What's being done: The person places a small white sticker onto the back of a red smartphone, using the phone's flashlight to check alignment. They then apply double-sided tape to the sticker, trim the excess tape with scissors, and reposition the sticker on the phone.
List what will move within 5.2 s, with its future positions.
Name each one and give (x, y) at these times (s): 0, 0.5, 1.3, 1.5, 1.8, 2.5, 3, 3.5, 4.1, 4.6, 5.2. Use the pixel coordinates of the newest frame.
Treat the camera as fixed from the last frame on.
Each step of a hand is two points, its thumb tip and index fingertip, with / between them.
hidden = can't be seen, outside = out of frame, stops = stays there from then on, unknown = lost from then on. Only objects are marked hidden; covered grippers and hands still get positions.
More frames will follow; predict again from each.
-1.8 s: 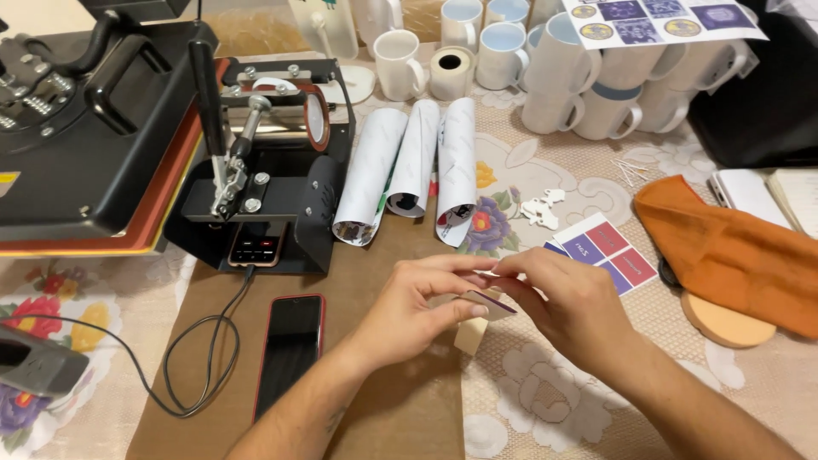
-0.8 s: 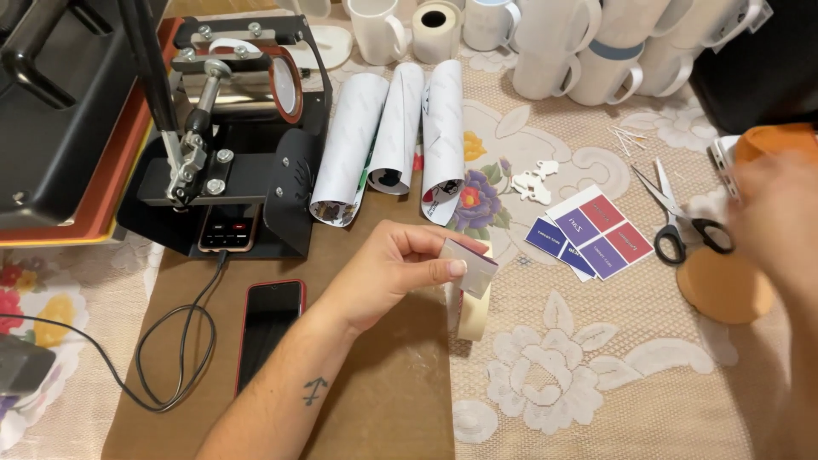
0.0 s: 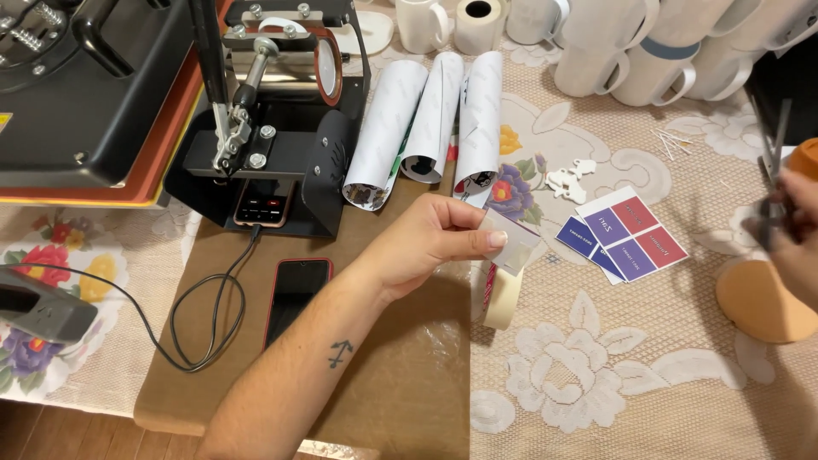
small white sticker card: (510, 241) (510, 242) (512, 242) (514, 242) (514, 239) (407, 281) (476, 256) (506, 244) (509, 240) (497, 246) (509, 236)
black-handled scissors: (773, 192) (667, 248) (614, 265) (612, 263) (610, 263) (599, 261) (601, 258) (597, 240) (545, 275) (538, 257) (629, 274)
cream masking tape roll: (502, 296) (502, 296) (502, 296) (502, 296) (502, 296) (502, 296) (502, 296) (502, 296) (523, 298) (510, 295) (516, 294)
left hand: (505, 241)/(503, 249) (504, 242)/(500, 249) (505, 242)/(505, 246) (507, 241)/(509, 243) (507, 240)/(509, 243) (402, 281)/(408, 281) (471, 259)/(475, 260) (507, 247)/(502, 252) (507, 241)/(510, 234) (499, 249)/(503, 240) (500, 235)/(509, 231)
right hand: (745, 218)/(767, 170) (688, 307)/(649, 231) (621, 312)/(607, 270) (621, 307)/(608, 269) (621, 305)/(605, 268) (615, 298)/(602, 261) (617, 290)/(609, 258) (658, 250)/(615, 228) (489, 317)/(525, 298) (490, 276)/(521, 275) (629, 337)/(637, 291)

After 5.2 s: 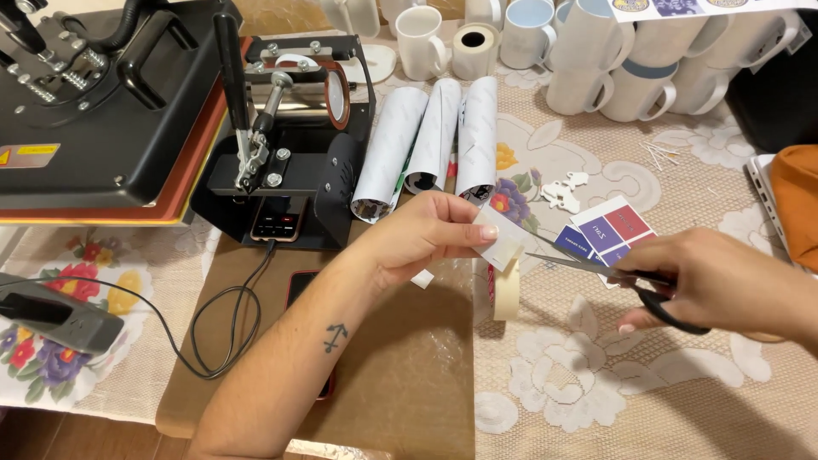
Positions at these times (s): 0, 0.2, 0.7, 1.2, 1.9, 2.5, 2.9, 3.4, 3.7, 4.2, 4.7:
small white sticker card: (501, 239) (504, 238) (506, 235) (486, 220) (504, 232) (506, 232) (506, 232) (492, 261) (477, 296) (504, 322) (500, 324)
black-handled scissors: (619, 275) (614, 261) (609, 258) (597, 256) (602, 250) (613, 263) (602, 259) (599, 254) (607, 276) (569, 286) (569, 286)
cream masking tape roll: (505, 289) (505, 289) (505, 289) (505, 289) (505, 289) (505, 289) (505, 289) (523, 262) (540, 246) (533, 263) (533, 263)
left hand: (493, 237)/(502, 235) (498, 238)/(506, 234) (500, 236)/(509, 234) (482, 218)/(500, 212) (498, 229)/(512, 228) (500, 231)/(514, 229) (500, 232)/(510, 230) (486, 258)/(505, 252) (471, 294)/(501, 292) (499, 324)/(512, 309) (495, 325)/(484, 331)
right hand: (621, 334)/(627, 291) (620, 316)/(626, 276) (613, 308)/(630, 271) (613, 301)/(624, 272) (611, 274)/(614, 261) (627, 310)/(633, 273) (608, 303)/(615, 277) (610, 306)/(595, 250) (622, 320)/(612, 267) (543, 306)/(535, 273) (525, 275)/(528, 269)

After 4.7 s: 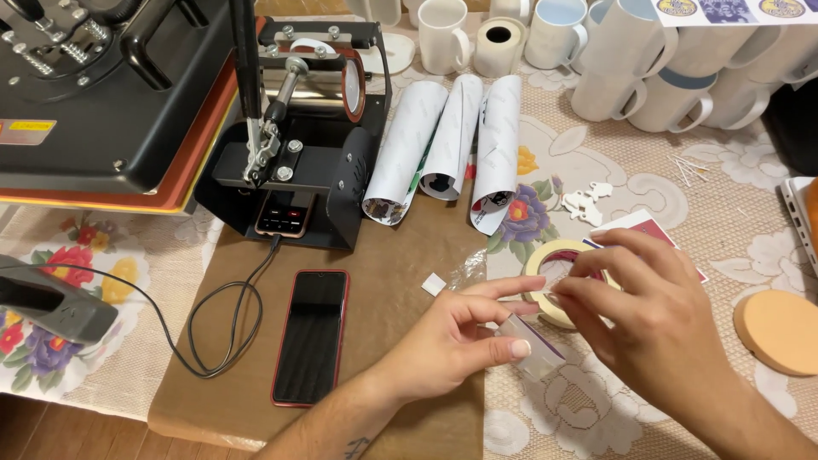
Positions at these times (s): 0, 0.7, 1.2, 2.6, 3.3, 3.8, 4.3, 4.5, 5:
small white sticker card: (532, 348) (529, 318) (520, 319) (519, 291) (520, 301) (523, 331) (527, 361) (526, 363) (529, 336)
left hand: (526, 348)/(513, 354) (527, 322)/(533, 317) (527, 322)/(525, 324) (510, 301)/(510, 287) (518, 306)/(516, 303) (514, 333)/(513, 322) (521, 363)/(527, 351) (521, 357)/(527, 352) (527, 338)/(528, 332)
right hand: (557, 293)/(561, 287) (539, 349)/(580, 258) (543, 333)/(564, 251) (546, 304)/(553, 291) (540, 298)/(536, 298) (551, 345)/(581, 347) (562, 375)/(575, 359) (559, 373)/(557, 354) (547, 352)/(549, 338)

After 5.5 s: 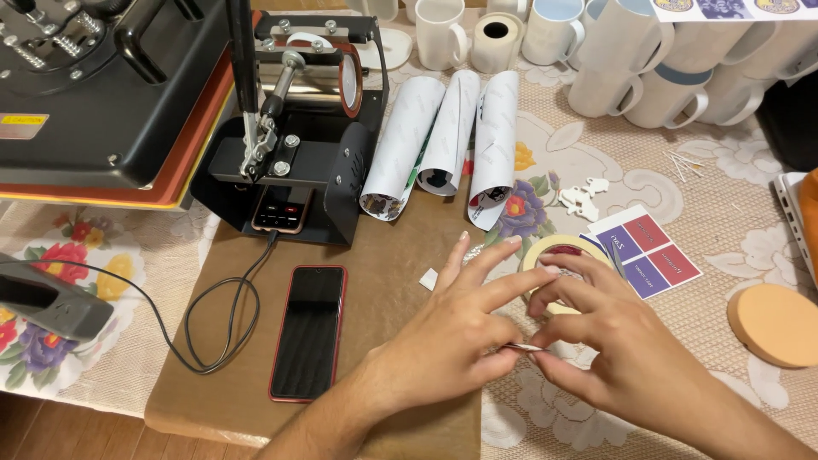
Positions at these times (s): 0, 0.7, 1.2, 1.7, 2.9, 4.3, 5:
small white sticker card: (523, 348) (509, 374) (512, 368) (521, 332) (502, 307) (508, 346) (518, 378)
left hand: (519, 355)/(517, 355) (498, 387)/(498, 356) (497, 379)/(467, 370) (517, 343)/(518, 326) (506, 309)/(508, 293) (517, 362)/(510, 349) (518, 375)/(518, 375)
right hand: (530, 356)/(542, 359) (589, 295)/(559, 273) (543, 290)/(539, 281) (530, 348)/(584, 248) (538, 329)/(553, 334) (528, 351)/(547, 350) (543, 389)/(539, 383)

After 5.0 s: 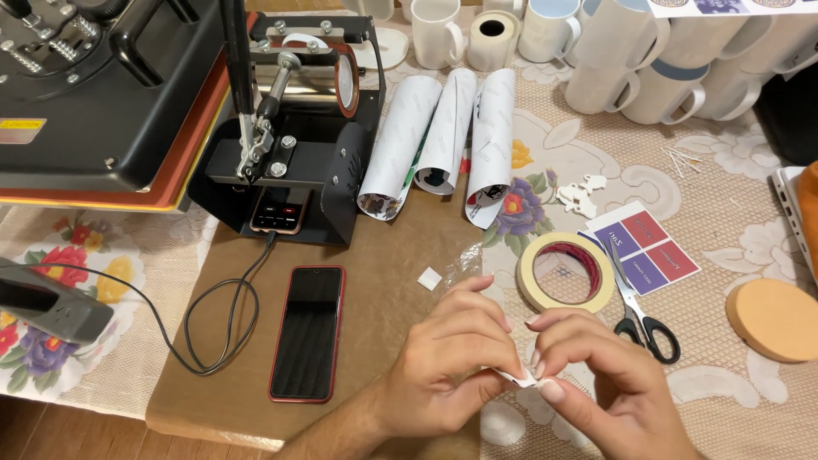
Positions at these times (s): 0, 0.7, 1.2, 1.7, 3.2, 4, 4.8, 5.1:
small white sticker card: (519, 377) (537, 387) (537, 384) (533, 383) (501, 306) (462, 311) (469, 325) (473, 324)
left hand: (520, 374)/(520, 374) (526, 383)/(534, 382) (510, 397)/(542, 398) (513, 383)/(530, 385) (519, 311)/(510, 306) (444, 311)/(442, 309) (451, 327)/(453, 324) (468, 332)/(461, 325)
right hand: (544, 387)/(540, 382) (552, 388)/(563, 383) (560, 383)/(550, 394) (555, 386)/(556, 380) (511, 321)/(511, 315) (475, 322)/(473, 323) (490, 332)/(484, 332) (496, 325)/(481, 313)

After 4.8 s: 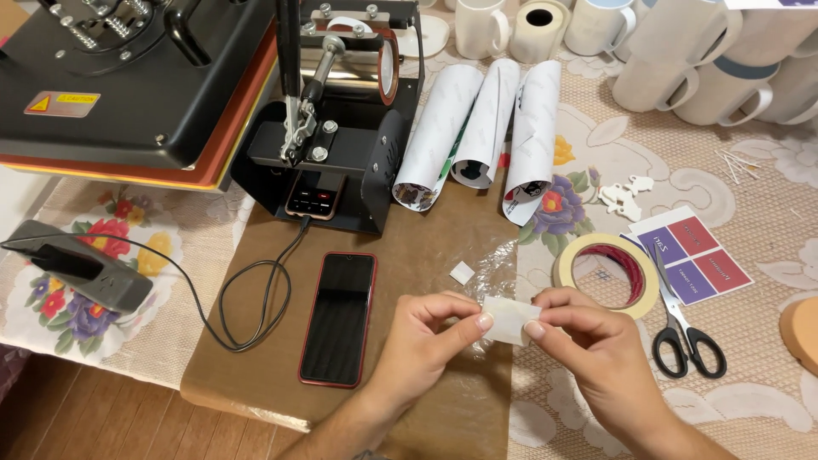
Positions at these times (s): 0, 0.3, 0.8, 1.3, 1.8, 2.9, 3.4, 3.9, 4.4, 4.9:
small white sticker card: (509, 321) (516, 320) (522, 322) (518, 330) (516, 325) (464, 291) (464, 290) (458, 292) stops
red smartphone: (339, 318) (339, 318) (339, 318) (339, 318) (351, 304) (450, 330) (451, 332) stops
left hand: (491, 322)/(493, 319) (514, 328)/(507, 320) (516, 366)/(519, 330) (407, 296)/(381, 260) (372, 316)/(328, 276) (413, 310)/(483, 291) (414, 314)/(488, 295) (423, 317)/(494, 301) stops
right hand: (530, 330)/(523, 329) (537, 323)/(521, 310) (550, 357)/(539, 337) (530, 344)/(532, 345) (538, 337)/(519, 334) (485, 294)/(486, 299) (487, 295)/(488, 301) (483, 294)/(482, 299) stops

